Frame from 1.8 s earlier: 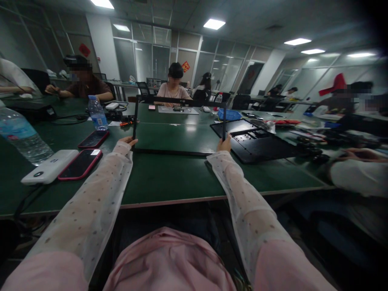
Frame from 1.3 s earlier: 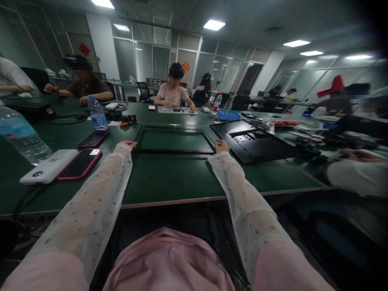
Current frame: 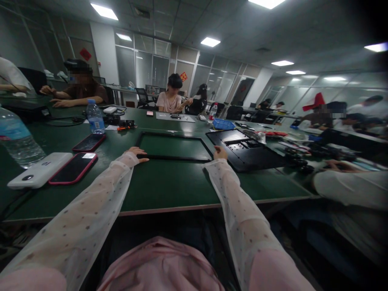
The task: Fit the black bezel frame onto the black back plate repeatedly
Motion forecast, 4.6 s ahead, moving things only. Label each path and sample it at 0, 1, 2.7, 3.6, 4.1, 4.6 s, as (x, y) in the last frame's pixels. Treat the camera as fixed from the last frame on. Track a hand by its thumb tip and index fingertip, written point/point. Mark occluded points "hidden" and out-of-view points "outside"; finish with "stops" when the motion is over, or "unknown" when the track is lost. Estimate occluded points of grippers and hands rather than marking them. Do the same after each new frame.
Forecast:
black rectangular bezel frame: (176, 147) (176, 147) (170, 131) (174, 142) stops
black plastic back plate: (244, 150) (244, 150) (201, 144) (175, 144) stops
left hand: (148, 160)/(145, 156) (147, 155)/(143, 154) (141, 146)/(138, 147) (146, 152)/(142, 151) (145, 150)/(142, 149) (118, 136)/(119, 138)
right hand: (216, 153)/(213, 148) (245, 160)/(259, 160) (224, 156)/(225, 148) (211, 148)/(215, 145) (210, 155)/(212, 149) (210, 157)/(210, 150)

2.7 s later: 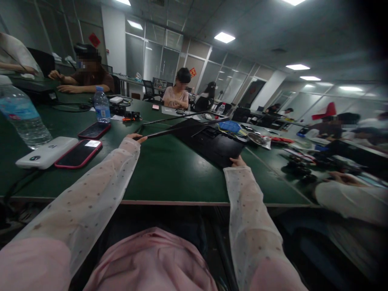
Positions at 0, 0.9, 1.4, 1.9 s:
black rectangular bezel frame: (177, 125) (180, 137) (180, 138) (177, 137)
black plastic back plate: (206, 141) (180, 139) (181, 139) (177, 138)
left hand: (147, 137)/(143, 138) (151, 144)/(147, 142) (150, 142)/(147, 141) (125, 125)/(126, 128)
right hand: (229, 156)/(230, 148) (216, 147)/(221, 144) (214, 154)/(217, 147) (214, 156)/(215, 149)

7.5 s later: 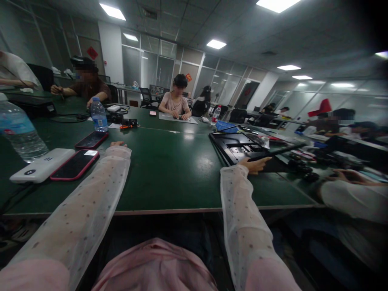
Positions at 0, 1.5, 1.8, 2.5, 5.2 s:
black rectangular bezel frame: (249, 145) (169, 145) (171, 148) (173, 147) (179, 139)
right hand: (245, 157)/(267, 156) (206, 156)/(207, 149) (208, 156)/(207, 152) (210, 155)/(208, 151) (215, 157)/(214, 153)

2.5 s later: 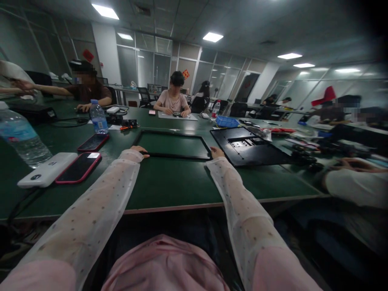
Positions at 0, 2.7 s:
black rectangular bezel frame: (173, 145) (180, 137)

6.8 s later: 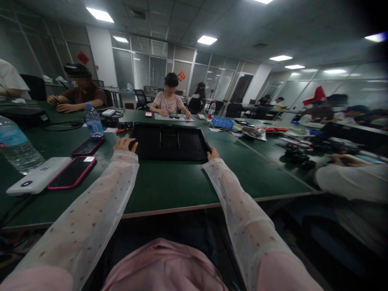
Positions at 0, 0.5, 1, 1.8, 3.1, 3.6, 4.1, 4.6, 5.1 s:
black rectangular bezel frame: (168, 142) (165, 142) (165, 142) (197, 139) (204, 124) (177, 133) (171, 145) stops
black plastic back plate: (169, 143) (166, 143) (166, 143) (197, 140) (242, 146) stops
left hand: (137, 143)/(134, 139) (148, 155)/(146, 155) (146, 155)/(145, 153) (135, 147)/(130, 144) (137, 148)/(131, 143) unknown
right hand: (206, 151)/(207, 144) (204, 152)/(206, 147) (200, 149)/(204, 142) (221, 151)/(226, 144) (218, 141)/(222, 132) (212, 144)/(216, 139) (208, 152)/(209, 147) (209, 156)/(208, 148) (209, 157)/(207, 149)

